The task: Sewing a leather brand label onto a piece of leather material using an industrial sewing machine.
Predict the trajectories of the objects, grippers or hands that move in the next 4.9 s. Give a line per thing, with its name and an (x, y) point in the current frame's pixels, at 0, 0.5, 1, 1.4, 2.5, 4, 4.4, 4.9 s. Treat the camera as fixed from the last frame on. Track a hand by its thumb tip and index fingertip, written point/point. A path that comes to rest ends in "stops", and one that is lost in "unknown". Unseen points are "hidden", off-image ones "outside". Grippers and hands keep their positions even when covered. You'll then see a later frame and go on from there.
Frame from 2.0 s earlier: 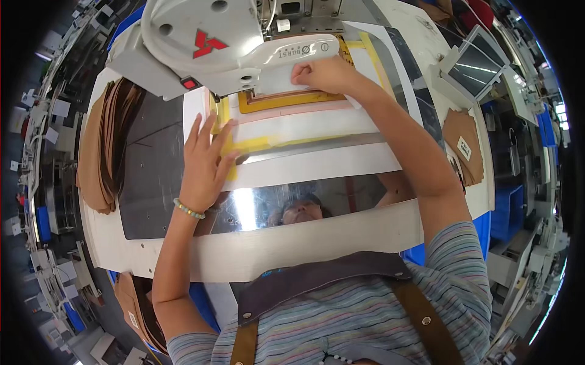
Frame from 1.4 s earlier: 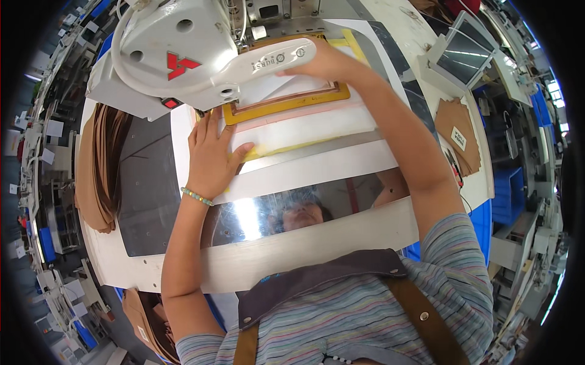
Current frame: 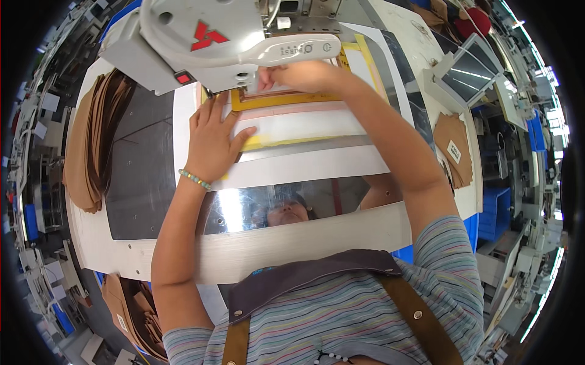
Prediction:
large brown leather panel: (80, 146) (80, 146) (77, 148) (93, 156) (186, 120) (301, 78) (290, 81) (319, 77)
left hand: (250, 129)/(238, 105) (141, 103)/(133, 94) (86, 130)/(86, 131) (113, 134)/(114, 124) (136, 179)/(138, 163) (208, 134)/(210, 108) (215, 140)/(213, 116) (199, 136)/(203, 117)
right hand: (264, 79)/(263, 83) (340, 73)/(326, 70) (337, 76)/(328, 75) (330, 78)/(320, 75) (271, 121)/(272, 122) (373, 118)/(375, 98) (377, 118)/(376, 99) (366, 121)/(372, 101)

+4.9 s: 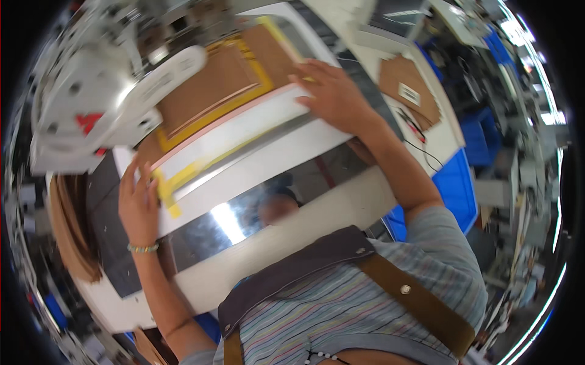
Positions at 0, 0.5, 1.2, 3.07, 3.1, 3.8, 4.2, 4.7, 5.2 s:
large brown leather panel: (215, 91) (215, 91) (215, 91) (215, 91) (215, 91) (222, 102) (223, 119) (228, 141) (221, 137)
small brown leather piece with white brand label: (409, 92) (404, 90) (209, 81) (183, 104) (183, 104) (199, 110) (207, 121) (217, 133) (224, 132)
left hand: (150, 182)/(146, 164) (144, 182)/(142, 165) (149, 139)/(145, 132) (149, 134)/(145, 116) (149, 134)/(145, 116) (139, 135)/(136, 122) (136, 158)/(136, 150) (167, 165)/(171, 150) (187, 161)/(192, 135)
right hand: (299, 101)/(297, 79) (405, 81)/(408, 80) (210, 65)/(205, 69) (186, 116)/(171, 127) (185, 117)/(170, 127) (181, 111)/(166, 114) (187, 122)/(174, 127) (207, 130)/(192, 128) (265, 103)/(250, 91)

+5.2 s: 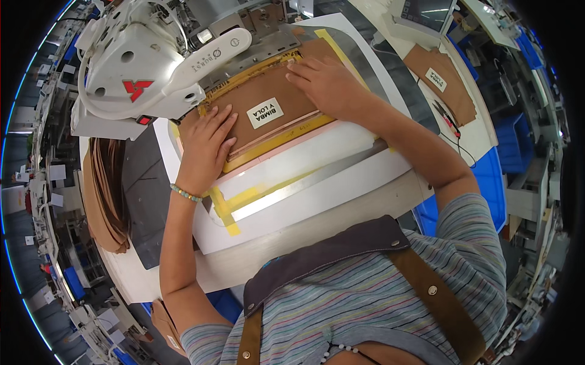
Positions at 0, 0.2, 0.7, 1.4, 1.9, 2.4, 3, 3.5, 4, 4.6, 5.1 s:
large brown leather panel: (265, 111) (262, 111) (257, 112) (236, 120) (215, 134) (196, 146) (190, 149) (191, 146) (187, 136) (185, 119) (188, 112)
small brown leather piece with white brand label: (265, 112) (265, 112) (262, 113) (239, 122) (216, 134) (196, 146) (191, 149) (191, 147) (187, 139) (182, 119) (183, 112)
left hand: (228, 139)/(234, 114) (230, 142)/(234, 116) (236, 140)/(233, 114) (247, 135)/(246, 113) (240, 135)/(235, 114) (226, 130)/(222, 113) (222, 172)/(220, 147) (225, 174)/(226, 145) (221, 162)/(223, 134) (214, 132)/(214, 110) (183, 134)/(183, 121)
right hand: (306, 88)/(292, 76) (306, 87)/(293, 78) (302, 88)/(287, 76) (277, 101)/(264, 92) (253, 111)/(247, 103) (266, 117)/(254, 105) (253, 158)/(242, 156) (255, 160)/(239, 154) (247, 149)/(234, 139) (253, 100)/(248, 97) (252, 97)/(246, 93)

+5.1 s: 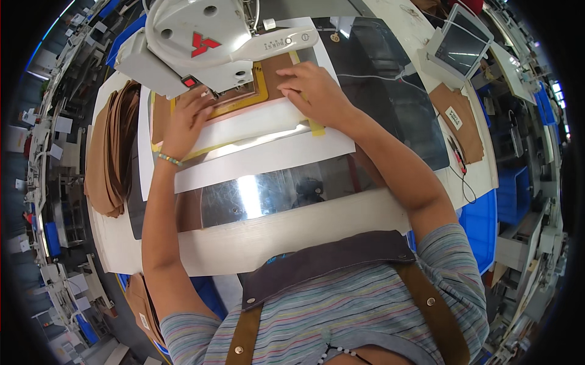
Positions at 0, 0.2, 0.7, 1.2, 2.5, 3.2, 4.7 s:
large brown leather panel: (224, 91) (217, 94) (215, 92) (269, 77) (148, 307) (139, 309) hidden
small brown leather piece with white brand label: (215, 92) (209, 96) (212, 92) (266, 76) (150, 323) hidden hidden
left hand: (210, 113)/(212, 101) (167, 115)/(164, 103) (166, 122)/(163, 107) (211, 106)/(201, 110) (167, 352)/(167, 351) (132, 286)/(129, 287) (258, 128)/(243, 106)
right hand: (288, 94)/(282, 90) (284, 93)/(279, 82) (286, 128)/(275, 107) (289, 122)/(290, 112) (319, 98)/(321, 94) (346, 50)/(347, 49) (323, 70)/(325, 68)

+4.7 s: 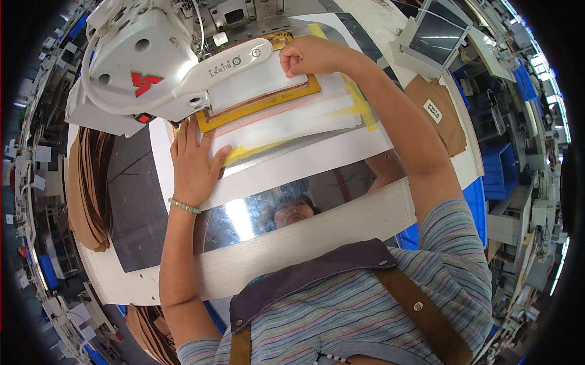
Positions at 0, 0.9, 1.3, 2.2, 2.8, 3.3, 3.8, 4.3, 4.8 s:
large brown leather panel: (80, 192) (80, 192) (80, 192) (73, 197) (114, 200) (138, 182) (195, 122) (257, 85) (251, 86)
left hand: (227, 147)/(209, 125) (227, 147)/(209, 124) (231, 146)/(212, 125) (80, 176)/(82, 177) (156, 205)/(155, 193) (139, 245)/(135, 236) (154, 178)/(160, 157) (188, 156)/(187, 134) (194, 159)/(188, 137)
right hand: (289, 76)/(291, 74) (296, 72)/(299, 72) (227, 95)/(226, 100) (296, 75)/(286, 74) (273, 96)/(262, 94) (212, 158)/(206, 158) (299, 118)/(295, 115) (341, 103)/(340, 81) (344, 106)/(340, 83)

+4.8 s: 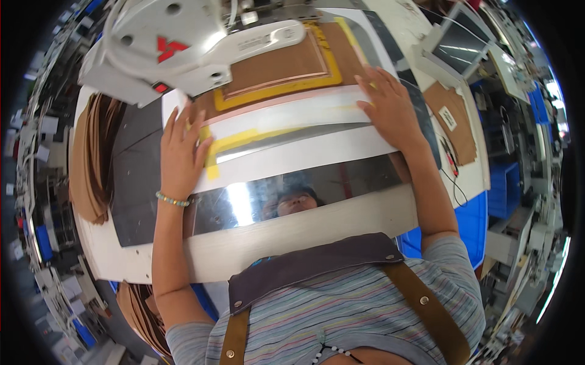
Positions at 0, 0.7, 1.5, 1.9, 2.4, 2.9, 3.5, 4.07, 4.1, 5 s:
large brown leather panel: (274, 68) (290, 63) (290, 63) (290, 63) (290, 63) (290, 63) (290, 63) (291, 75) (289, 76) (303, 107)
small brown leather piece with white brand label: (449, 120) (449, 120) (448, 104) (289, 58) (254, 74) (251, 72) (248, 71) (251, 77) (249, 77) (268, 112)
left hand: (205, 137)/(202, 115) (202, 140)/(195, 119) (180, 134)/(180, 117) (195, 98)/(198, 87) (203, 93)/(214, 83) (214, 83)/(220, 67) (192, 89)/(210, 67) (185, 92)/(198, 77) (182, 94)/(194, 80) (179, 119)/(193, 109)
right hand: (362, 102)/(361, 79) (359, 104)/(361, 83) (447, 97)/(451, 100) (289, 50)/(283, 39) (250, 88)/(233, 91) (251, 91)/(231, 94) (243, 86)/(228, 91) (238, 78)/(225, 75) (238, 77)/(224, 73) (250, 116)/(233, 109)

